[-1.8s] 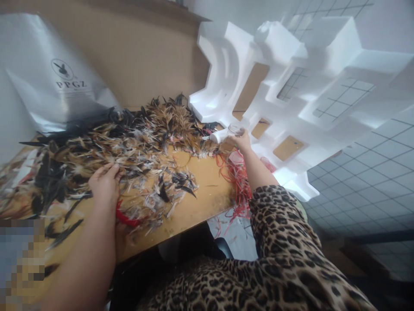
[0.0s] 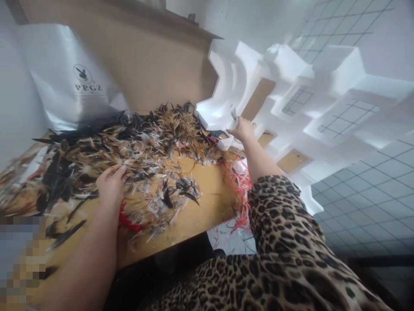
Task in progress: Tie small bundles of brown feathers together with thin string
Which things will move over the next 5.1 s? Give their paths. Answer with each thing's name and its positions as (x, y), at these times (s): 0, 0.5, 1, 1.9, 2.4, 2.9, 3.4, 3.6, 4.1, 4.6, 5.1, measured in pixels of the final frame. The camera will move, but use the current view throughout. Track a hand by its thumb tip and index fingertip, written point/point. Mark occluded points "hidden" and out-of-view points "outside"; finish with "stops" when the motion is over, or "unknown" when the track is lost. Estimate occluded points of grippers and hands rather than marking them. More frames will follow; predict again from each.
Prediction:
white cup lid: (235, 117) (243, 133) (242, 135) (242, 140) stops
small bundle of brown feathers: (126, 162) (125, 164) (125, 165) (134, 164) (141, 167) (145, 167) stops
left hand: (128, 167)/(122, 166) (128, 167)/(122, 167) (127, 167)/(120, 167) (135, 169)/(130, 168) (142, 172)/(139, 169) (145, 173)/(143, 171) stops
right hand: (228, 131)/(237, 121) (238, 134)/(248, 129) unknown

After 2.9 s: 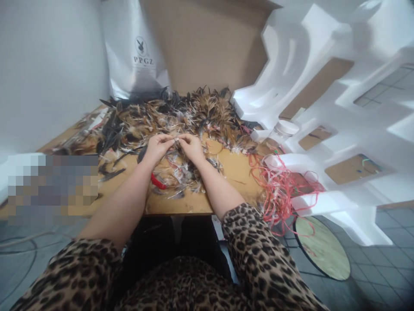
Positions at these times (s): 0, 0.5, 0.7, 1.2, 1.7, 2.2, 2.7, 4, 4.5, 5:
right hand: (179, 140)/(176, 139) (179, 141)/(175, 140) (179, 142)/(175, 140) (179, 142)/(176, 141) (183, 136)/(180, 135) (178, 138)/(181, 146) (177, 143)/(180, 146) (180, 135)/(184, 141) (179, 133)/(181, 138) (176, 137)/(178, 137)

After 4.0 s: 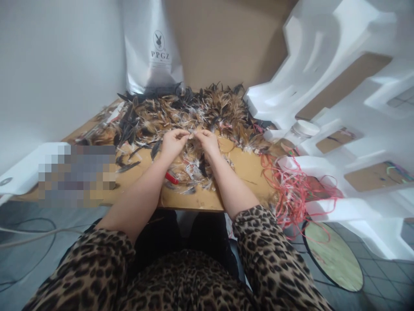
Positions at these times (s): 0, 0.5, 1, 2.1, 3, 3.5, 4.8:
small bundle of brown feathers: (192, 132) (192, 132) (190, 133) (191, 138) (190, 132) (191, 131) (177, 125)
left hand: (189, 137)/(190, 135) (192, 138)/(189, 135) (191, 141)/(191, 138) (193, 141)/(191, 141) (191, 139)/(190, 138) (191, 140)/(191, 140) (180, 129)/(179, 130)
right hand: (194, 131)/(197, 138) (194, 129)/(195, 134) (191, 133)/(192, 134) (192, 146)/(191, 147) (191, 133)/(192, 136) (191, 132)/(195, 136) (189, 145)/(188, 142)

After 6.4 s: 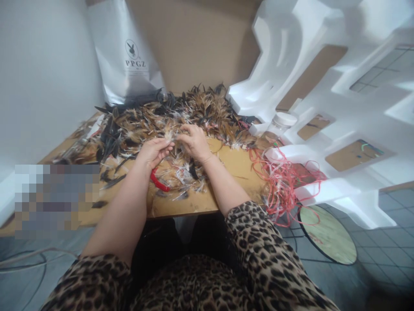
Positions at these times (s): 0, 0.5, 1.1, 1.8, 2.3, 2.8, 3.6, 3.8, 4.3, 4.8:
small bundle of brown feathers: (169, 135) (161, 131) (167, 133) (173, 138) (158, 130) (148, 129) (163, 133) (168, 134) (168, 135) (172, 140)
left hand: (171, 143)/(170, 141) (166, 137)/(164, 136) (170, 141)/(169, 140) (176, 146)/(178, 145) (163, 137)/(163, 136) (155, 133)/(154, 134) (167, 139)/(166, 139) (171, 141)/(170, 140) (170, 141)/(169, 142) (173, 147)/(171, 146)
right hand: (182, 141)/(177, 140) (184, 134)/(181, 131) (179, 139)/(174, 138) (179, 140)/(175, 139) (185, 135)/(183, 135) (173, 136)/(171, 132) (185, 130)/(185, 133) (182, 131)/(183, 132) (188, 128)/(188, 124) (179, 145)/(182, 148)

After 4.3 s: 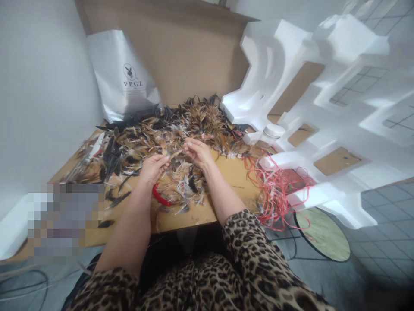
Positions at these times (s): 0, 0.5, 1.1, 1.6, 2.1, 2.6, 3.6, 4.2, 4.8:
small bundle of brown feathers: (168, 152) (172, 157) (170, 152) (172, 153) (167, 150) (168, 150) (171, 150) (152, 146) (143, 145)
left hand: (170, 159)/(168, 159) (173, 163)/(171, 163) (172, 158)/(171, 157) (177, 160)/(176, 160) (171, 158)/(171, 156) (171, 159)/(171, 155) (173, 159)/(173, 158) (160, 152)/(158, 152) (151, 150)/(149, 152)
right hand: (185, 145)/(185, 141) (178, 162)/(181, 163) (178, 148)/(181, 148) (175, 151)/(177, 151) (179, 148)/(180, 150) (172, 155)/(170, 153) (173, 154)/(174, 154) (179, 152)/(178, 152) (171, 165)/(169, 162)

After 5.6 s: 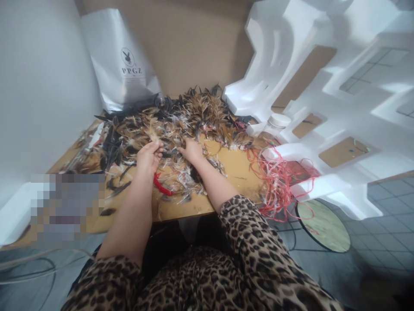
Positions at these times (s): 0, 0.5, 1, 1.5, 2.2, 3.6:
small bundle of brown feathers: (154, 136) (156, 137) (156, 138) (157, 137) (165, 138) (172, 140)
left hand: (160, 142)/(160, 143) (161, 143)/(160, 143) (162, 143)/(161, 143) (162, 144)/(161, 143) (169, 145)/(168, 144) (175, 148)/(173, 147)
right hand: (179, 147)/(183, 140) (186, 138)/(188, 139) (187, 136)/(186, 136) (180, 142)/(178, 142) (186, 132)/(186, 133) (180, 144)/(181, 146)

